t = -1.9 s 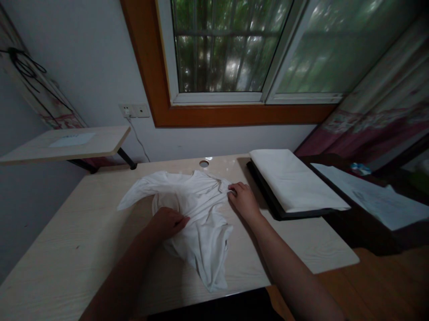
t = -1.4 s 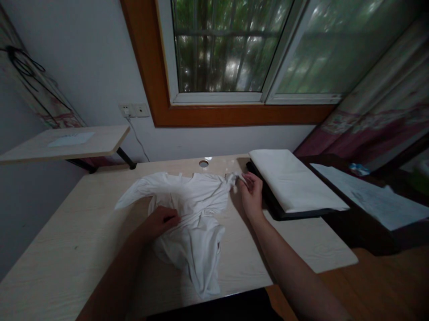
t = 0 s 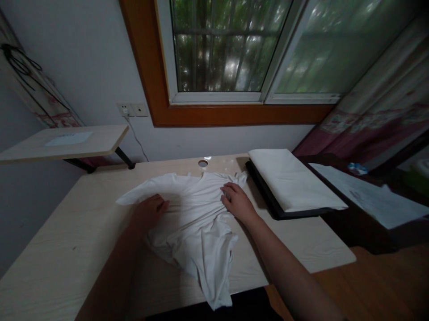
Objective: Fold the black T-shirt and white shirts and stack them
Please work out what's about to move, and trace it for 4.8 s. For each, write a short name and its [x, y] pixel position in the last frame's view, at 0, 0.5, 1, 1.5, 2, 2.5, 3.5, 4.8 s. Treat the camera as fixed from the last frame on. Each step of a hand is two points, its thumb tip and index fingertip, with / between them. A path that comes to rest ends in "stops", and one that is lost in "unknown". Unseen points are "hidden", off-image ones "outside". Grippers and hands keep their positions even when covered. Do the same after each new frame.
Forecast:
white T-shirt: [194, 218] [194, 232] [193, 233] [192, 234] [191, 230] [191, 229] [193, 217] [194, 203]
left hand: [169, 203]/[166, 210] [169, 219]/[164, 227] [160, 192]/[162, 192] [169, 193]/[168, 192] [163, 189]/[163, 184] [157, 186]/[158, 186] [165, 194]/[163, 184] [161, 189]/[160, 187]
right hand: [224, 197]/[220, 189] [223, 194]/[227, 201] [214, 189]/[212, 185] [206, 188]/[206, 186] [210, 179]/[209, 179] [212, 184]/[214, 189] [214, 182]/[216, 186] [215, 184]/[215, 187]

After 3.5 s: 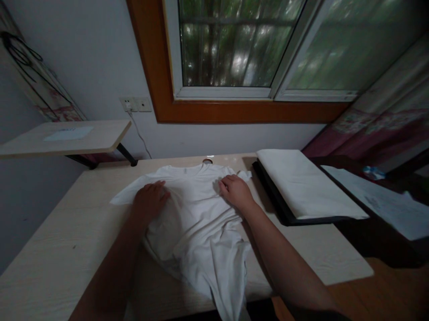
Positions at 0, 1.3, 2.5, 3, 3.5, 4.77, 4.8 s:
white T-shirt: [196, 219] [197, 205] [196, 186] [191, 185] [193, 185] [192, 195] [192, 198]
left hand: [167, 193]/[166, 183] [163, 189]/[162, 186] [174, 196]/[176, 193] [167, 193]/[171, 182] [177, 206]/[182, 201] [148, 187]/[150, 202] [147, 187]/[150, 204]
right hand: [220, 183]/[221, 187] [220, 185]/[220, 188] [221, 186]/[218, 177] [213, 194]/[209, 192] [212, 212]/[210, 209] [240, 188]/[235, 193] [240, 187]/[234, 193]

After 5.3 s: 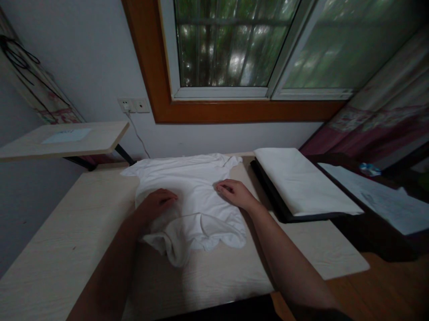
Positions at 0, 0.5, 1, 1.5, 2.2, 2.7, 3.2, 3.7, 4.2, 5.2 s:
white T-shirt: [191, 203] [191, 216] [189, 225] [188, 228] [183, 228] [183, 228] [183, 228] [185, 226] [188, 222] [190, 222]
left hand: [175, 200]/[178, 200] [174, 202]/[177, 202] [158, 198]/[152, 206] unknown
right hand: [220, 189]/[216, 189] [220, 188]/[216, 188] [222, 189]/[217, 187] [234, 181]/[235, 178] [226, 186]/[222, 179] [230, 184]/[225, 175] [232, 186]/[233, 189] [223, 181]/[224, 183] [235, 179]/[233, 172] [218, 192]/[214, 181]

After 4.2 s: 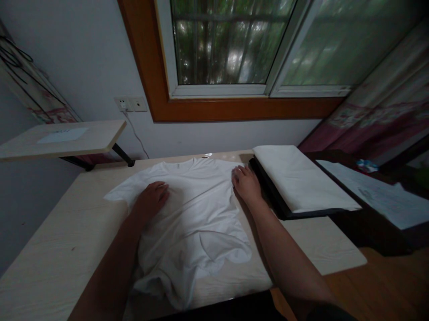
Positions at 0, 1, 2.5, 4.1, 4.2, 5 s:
white T-shirt: [188, 221] [190, 221] [188, 235] stops
left hand: [168, 193]/[170, 187] [175, 201]/[175, 188] [123, 202]/[125, 194] [134, 192]/[135, 193] [148, 195]/[148, 196] [149, 195]/[148, 182]
right hand: [234, 177]/[232, 171] [217, 190]/[214, 179] [210, 198]/[209, 186] [211, 198]/[208, 187] [210, 198]/[209, 186] [209, 177]/[210, 168]

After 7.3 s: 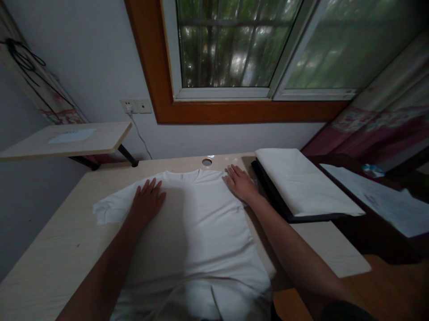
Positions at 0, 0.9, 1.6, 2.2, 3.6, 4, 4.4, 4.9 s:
left hand: [163, 194]/[161, 183] [158, 192]/[156, 181] [162, 182]/[160, 175] [169, 185]/[165, 175] [131, 190]/[133, 180] [127, 189]/[126, 180] stops
right hand: [227, 178]/[227, 170] [223, 179]/[222, 170] [225, 177]/[224, 168] [223, 175]/[219, 165] [224, 176]/[221, 168] [230, 175]/[226, 168] stops

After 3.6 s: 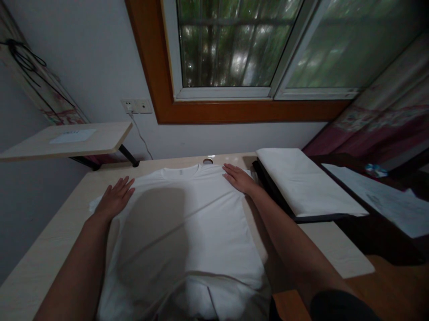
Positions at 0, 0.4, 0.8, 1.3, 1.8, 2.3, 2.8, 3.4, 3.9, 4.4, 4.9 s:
left hand: [133, 190]/[134, 180] [128, 189]/[127, 180] [128, 190]/[127, 180] [128, 188]/[128, 177] [192, 197]/[197, 187] [195, 201]/[198, 188] [192, 202]/[199, 193] [198, 216]/[211, 206] [207, 224]/[218, 211] [207, 223]/[217, 209] [203, 209]/[208, 194]
right hand: [225, 176]/[222, 168] [231, 175]/[227, 168] [231, 175]/[227, 168] [231, 176]/[227, 168] [229, 175]/[225, 168] [240, 175]/[237, 168] [242, 177]/[245, 170] [247, 169]/[251, 162] [247, 167]/[250, 161] [226, 178]/[223, 170] [228, 191]/[228, 188]

